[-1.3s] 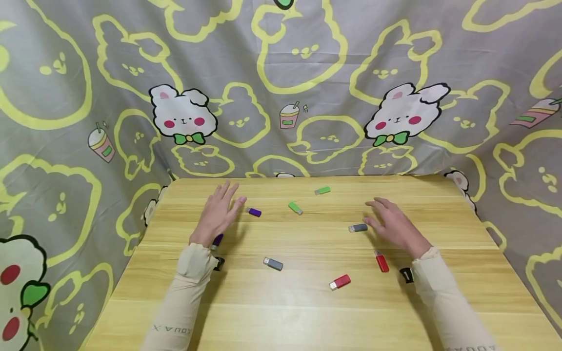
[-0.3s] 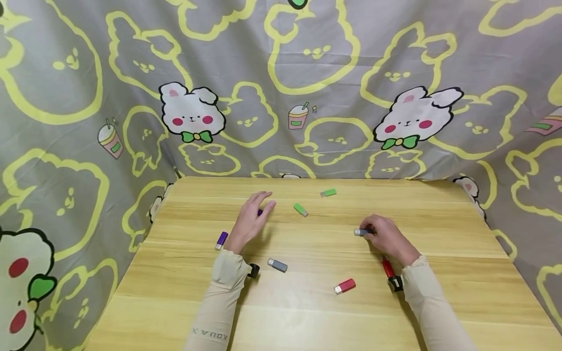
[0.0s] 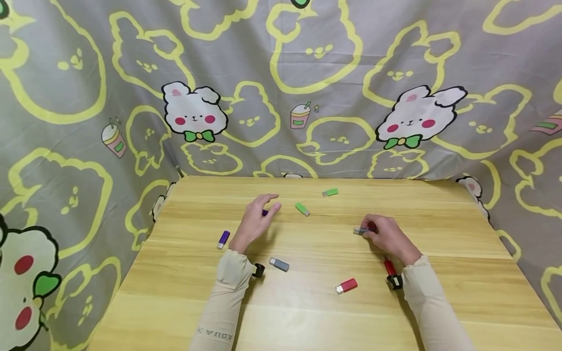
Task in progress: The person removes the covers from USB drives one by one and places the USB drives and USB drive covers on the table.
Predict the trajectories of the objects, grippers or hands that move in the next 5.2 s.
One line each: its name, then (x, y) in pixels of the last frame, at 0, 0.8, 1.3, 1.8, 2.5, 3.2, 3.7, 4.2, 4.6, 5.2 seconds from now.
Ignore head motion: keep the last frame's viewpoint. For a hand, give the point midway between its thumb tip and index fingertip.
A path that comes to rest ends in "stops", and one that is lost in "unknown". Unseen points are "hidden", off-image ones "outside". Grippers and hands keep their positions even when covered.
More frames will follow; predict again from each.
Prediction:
gray USB drive: (363, 231) (328, 210) (316, 206) (312, 208) (310, 209) (310, 210) (317, 211) (327, 206) (333, 206) (334, 201)
clear USB cover: (356, 231) (322, 207) (310, 203) (308, 207) (307, 207) (306, 209) (304, 204) (291, 198) stops
left hand: (279, 201) (298, 206) (304, 205) (308, 206) (308, 208) (306, 207) (303, 204) (291, 199) stops
right hand: (365, 233) (330, 211) (318, 208) (314, 210) (314, 212) (311, 213) (321, 212) (330, 210) (335, 206) (336, 199)

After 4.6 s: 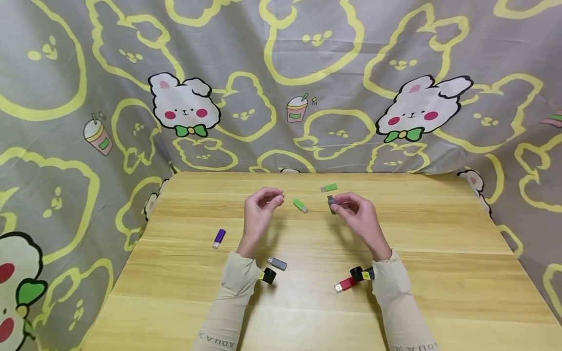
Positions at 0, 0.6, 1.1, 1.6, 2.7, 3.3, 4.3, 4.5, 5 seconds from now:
gray USB drive: (332, 204) (333, 198) (325, 200) (319, 200) stops
clear USB cover: (284, 196) (286, 198) (284, 197) (284, 198) (293, 198) (307, 197) stops
left hand: (282, 195) (285, 197) (282, 197) (282, 198) (292, 199) (307, 194) (304, 193) (295, 190) (274, 189)
right hand: (334, 205) (335, 196) (327, 196) (320, 197) (334, 187) (345, 193) (343, 191) (342, 188) (332, 188)

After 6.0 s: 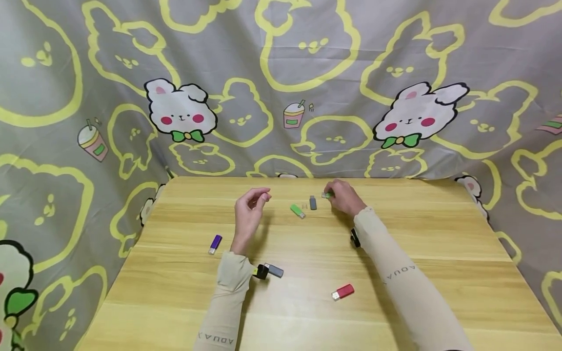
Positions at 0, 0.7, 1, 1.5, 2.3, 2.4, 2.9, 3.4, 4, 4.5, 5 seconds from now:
green USB drive: (328, 195) (333, 190) (332, 193) (327, 197) (312, 201) (311, 203) (305, 206) (302, 208) (301, 208) (301, 207) (310, 206)
clear USB cover: (323, 195) (330, 187) (328, 190) (324, 193) (308, 199) (307, 200) (302, 204) (298, 205) (298, 205) (297, 205) (284, 196)
left hand: (268, 192) (267, 192) (269, 192) (283, 195) (297, 200) (300, 201) (303, 204) (299, 205) (298, 204) (297, 203) (288, 195)
right hand: (329, 197) (333, 191) (332, 193) (326, 195) (315, 201) (314, 203) (306, 207) (304, 209) (303, 208) (303, 208) (310, 208)

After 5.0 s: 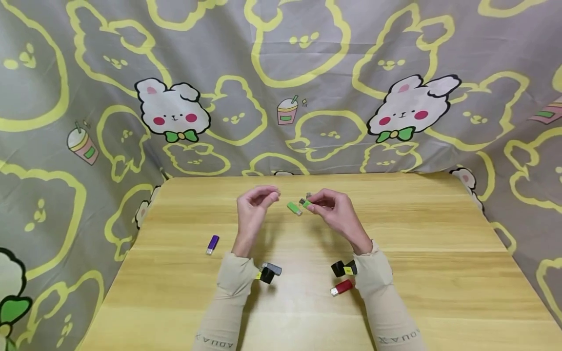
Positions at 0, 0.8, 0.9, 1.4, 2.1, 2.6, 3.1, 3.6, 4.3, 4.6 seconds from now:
green USB drive: (306, 203) (315, 199) (317, 200) (330, 195) (332, 198) stops
clear USB cover: (279, 193) (277, 193) (277, 193) (274, 193) (274, 195) (275, 196) (288, 200) (320, 197) (327, 202) (325, 202)
left hand: (283, 193) (276, 192) (274, 192) (272, 192) (273, 194) (273, 194) (288, 199) (320, 199) (328, 203) (328, 201)
right hand: (306, 204) (315, 200) (318, 199) (332, 191) (335, 195) (338, 196) (346, 192) (358, 203) (362, 206) (362, 207)

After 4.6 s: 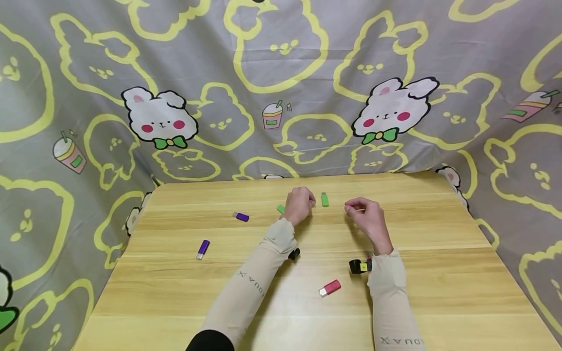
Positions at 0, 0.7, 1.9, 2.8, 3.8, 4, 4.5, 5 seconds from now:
green USB drive: (282, 210) (282, 210) (282, 210) (275, 211) (297, 204) (296, 206) (287, 211) (284, 211)
left hand: (316, 203) (294, 190) (254, 193) (245, 192) (254, 197) (261, 200) (275, 208) (281, 210)
right hand: (348, 207) (344, 207) (299, 206) (277, 214) (295, 202) (297, 206) (294, 211) (290, 212)

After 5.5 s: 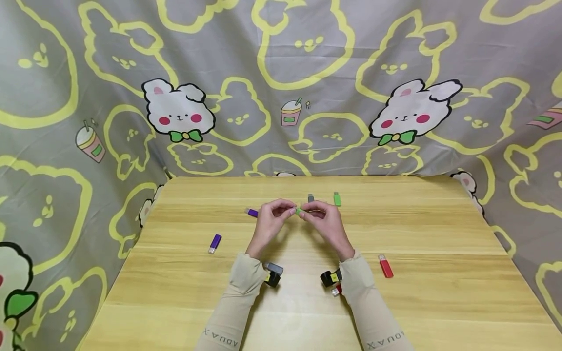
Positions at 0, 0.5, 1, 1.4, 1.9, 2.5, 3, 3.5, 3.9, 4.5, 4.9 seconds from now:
green USB drive: (299, 211) (298, 212) (297, 211) (297, 210) (299, 211) (310, 206) (311, 206) (303, 199) (296, 195) (288, 198) hidden
clear USB cover: (295, 209) (295, 210) (293, 209) (293, 208) (289, 204) (278, 200) (281, 201) (279, 201) stops
left hand: (296, 209) (295, 210) (294, 208) (294, 207) (286, 204) (278, 200) (281, 202) (279, 202) (276, 201) stops
right hand: (301, 212) (300, 213) (300, 214) (300, 213) (304, 213) (312, 207) (312, 207) (303, 197) (294, 193) (290, 197) (292, 199)

